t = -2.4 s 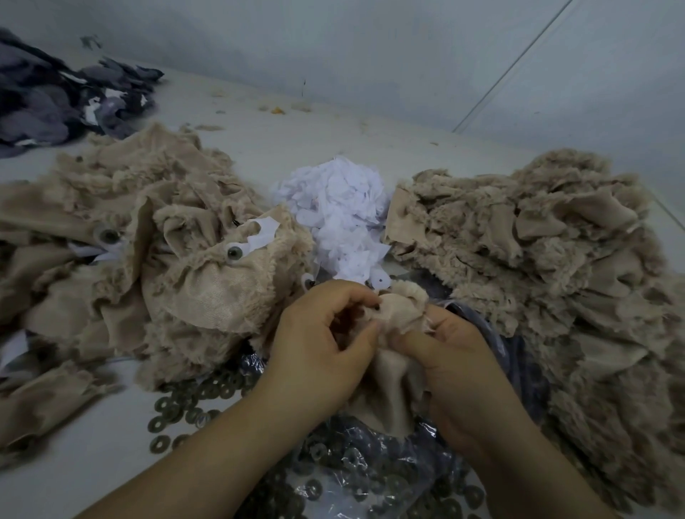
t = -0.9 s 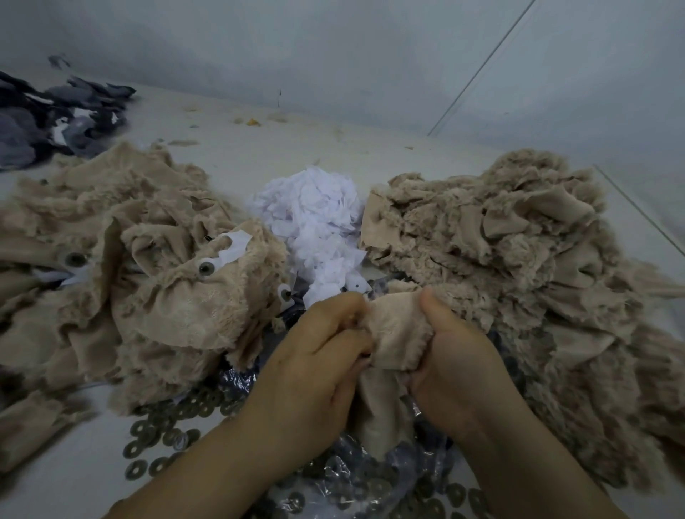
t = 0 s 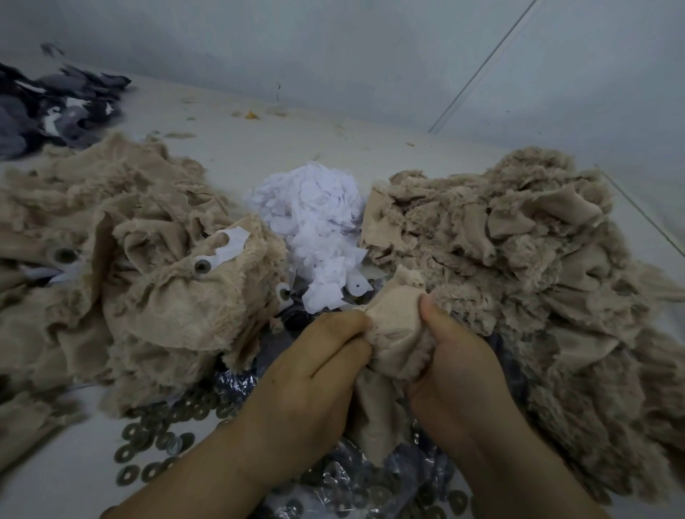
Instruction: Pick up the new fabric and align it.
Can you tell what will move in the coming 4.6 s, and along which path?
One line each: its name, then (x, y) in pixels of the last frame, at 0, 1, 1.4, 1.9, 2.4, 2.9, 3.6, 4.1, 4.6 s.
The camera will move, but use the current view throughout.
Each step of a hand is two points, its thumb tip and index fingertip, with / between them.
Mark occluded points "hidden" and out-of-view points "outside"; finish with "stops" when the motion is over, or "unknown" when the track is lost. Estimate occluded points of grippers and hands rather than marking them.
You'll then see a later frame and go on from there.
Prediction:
beige plush fabric piece: (387, 355) (373, 366) (374, 378) (377, 355) (370, 368) (366, 373) (392, 398) (377, 404) (378, 410)
black safety eye: hidden hidden (369, 330) (384, 323) (371, 337) (365, 347) hidden hidden hidden
left hand: (363, 343)/(355, 332) (349, 332)/(351, 333) (357, 334)/(364, 325) (400, 486)/(400, 486) outside/(427, 510) outside (364, 381)/(363, 395) (353, 381)/(354, 356) (350, 382)/(350, 362)
right hand: (422, 295)/(377, 308) (368, 327)/(347, 324) (376, 322)/(359, 328) (386, 319)/(378, 326) (374, 332)/(381, 345) (363, 342)/(380, 347) (368, 355)/(382, 392) (356, 357)/(378, 376) (361, 355)/(387, 383)

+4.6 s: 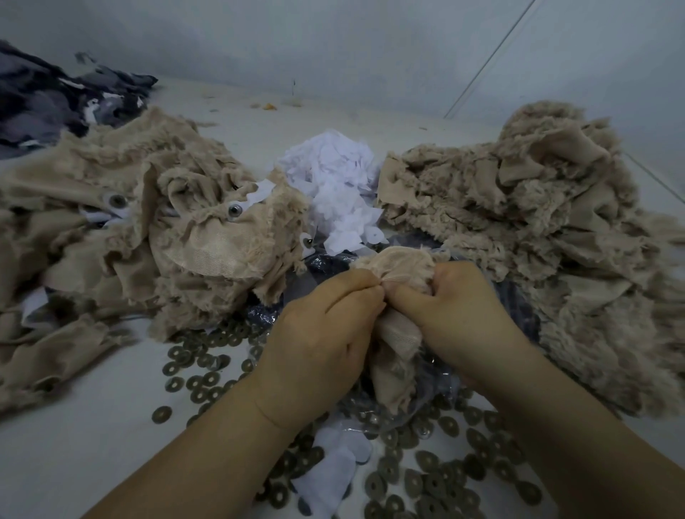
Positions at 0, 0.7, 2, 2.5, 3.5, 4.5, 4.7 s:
beige plush fabric piece: (396, 324) (392, 323) (378, 315) (378, 312) (331, 289) stops
olive plastic washer: hidden hidden (379, 266) (367, 258) hidden hidden hidden
black safety eye: hidden hidden (381, 259) (368, 252) hidden hidden hidden
left hand: (370, 295)/(370, 281) (375, 294)/(375, 280) (362, 274)/(364, 285) (347, 260)/(353, 287) (301, 237)/(311, 262) (307, 242)/(314, 270) (304, 242)/(313, 268)
right hand: (379, 278)/(403, 308) (377, 278)/(371, 292) (372, 287)/(351, 275) (385, 259)/(347, 275) (364, 361)/(331, 334) (361, 317)/(359, 310) (363, 323)/(369, 313)

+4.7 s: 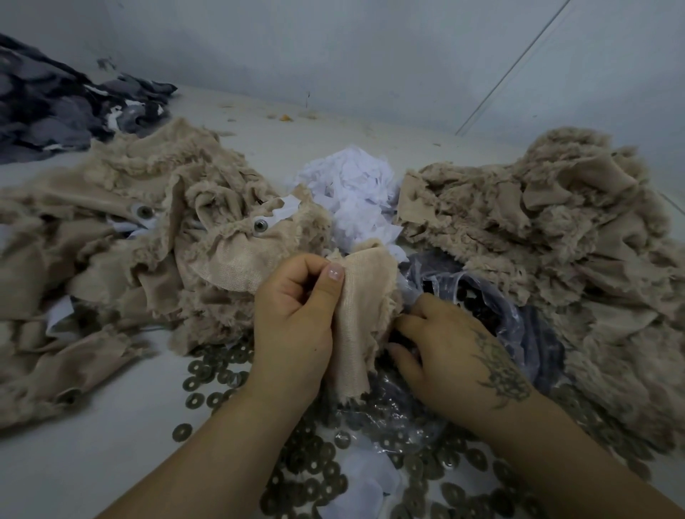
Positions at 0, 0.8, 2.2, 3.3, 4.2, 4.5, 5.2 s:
beige plush fabric piece: (361, 316) (356, 314) (377, 316) (402, 340) (409, 350) stops
left hand: (335, 262)/(343, 289) (327, 259)/(335, 286) (362, 277)/(369, 294) (386, 302)/(384, 308) (385, 305)/(389, 314) (383, 304)/(387, 314) (383, 307)/(385, 317)
right hand: (385, 344)/(390, 334) (385, 356)/(381, 348) (408, 293)/(387, 293) (392, 315)/(383, 298) (401, 304)/(389, 297) stops

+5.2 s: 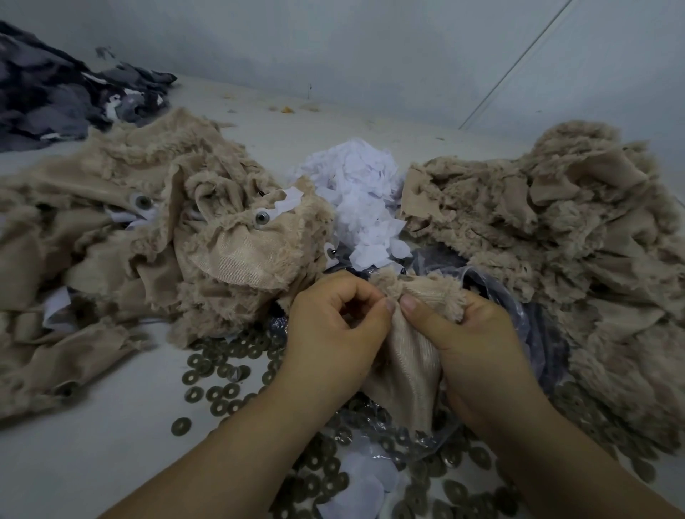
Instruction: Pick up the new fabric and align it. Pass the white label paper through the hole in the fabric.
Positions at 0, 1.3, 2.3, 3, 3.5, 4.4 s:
beige plush fabric piece: (410, 348) (401, 354) (396, 353) (390, 357) (392, 356) (375, 365)
white label paper: hidden hidden (408, 272) (387, 281) (395, 274) (351, 293)
left hand: (387, 302)/(389, 313) (356, 280)/(373, 269) (398, 260)/(412, 265) (350, 249)/(371, 253) (366, 241)/(395, 242) (351, 218)/(367, 220)
right hand: (405, 304)/(394, 289) (397, 308)/(398, 282) (394, 299)/(418, 242) (403, 308)/(398, 296) (407, 307)/(401, 293) (384, 343)/(372, 334)

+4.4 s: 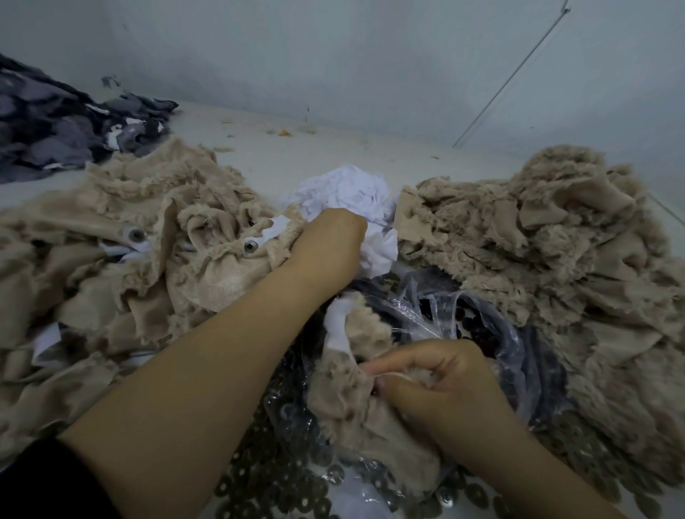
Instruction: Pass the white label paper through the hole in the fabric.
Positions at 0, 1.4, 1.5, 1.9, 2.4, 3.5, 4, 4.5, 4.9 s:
beige plush fabric piece: (364, 401) (389, 403) (388, 400) (387, 402) (373, 415) (399, 409) (401, 402) (404, 397) (402, 394)
white label paper: (339, 326) (416, 341) (410, 342) (404, 336) (376, 353) (414, 327) (411, 329) (412, 317) (409, 319)
left hand: (343, 244)/(358, 246) (385, 315)/(394, 316) (374, 340)/(398, 322) (379, 319)/(396, 318) (376, 321)/(352, 342) (399, 334)/(405, 324) (398, 340)/(404, 329) (398, 340)/(411, 321) (396, 328)/(398, 321)
right hand: (374, 376)/(359, 371) (392, 337)/(388, 332) (384, 340)/(385, 327) (389, 337)/(394, 329) (374, 349)/(370, 339) (393, 344)/(387, 342) (398, 330)/(388, 326) (410, 322)/(389, 315) (409, 329)/(395, 316)

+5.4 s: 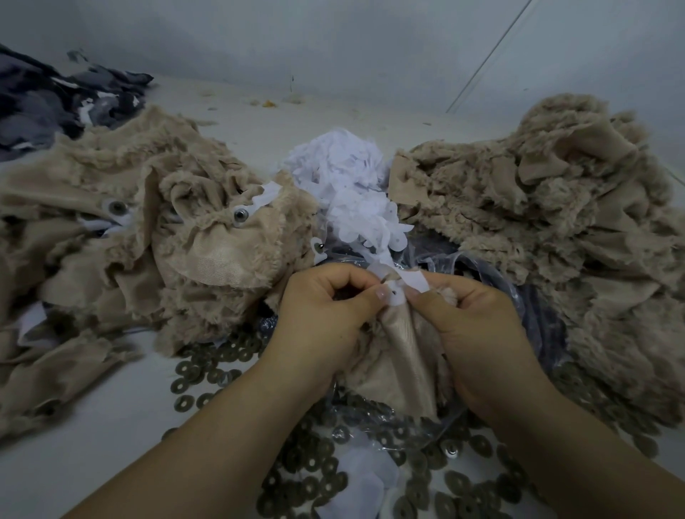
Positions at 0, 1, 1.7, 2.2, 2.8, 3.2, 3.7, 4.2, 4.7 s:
beige plush fabric piece: (398, 353) (404, 356) (376, 362) stops
white label paper: (405, 278) (400, 282) (371, 286) (367, 284) stops
black safety eye: (394, 292) (391, 301) (376, 314) (374, 316) (374, 315) (374, 315) (374, 317) stops
left hand: (383, 290)/(388, 299) (386, 293)/(378, 309) (299, 384)/(283, 368) (261, 358)/(279, 355) (273, 355)/(278, 351) (279, 349)/(276, 355) (276, 346)/(281, 349) (274, 350)/(277, 359) (280, 344)/(292, 356)
right hand: (410, 291)/(398, 275) (402, 299)/(394, 278) (380, 309)/(379, 296) (376, 309)/(377, 297) (376, 309)/(379, 297) (377, 310)/(378, 298) stops

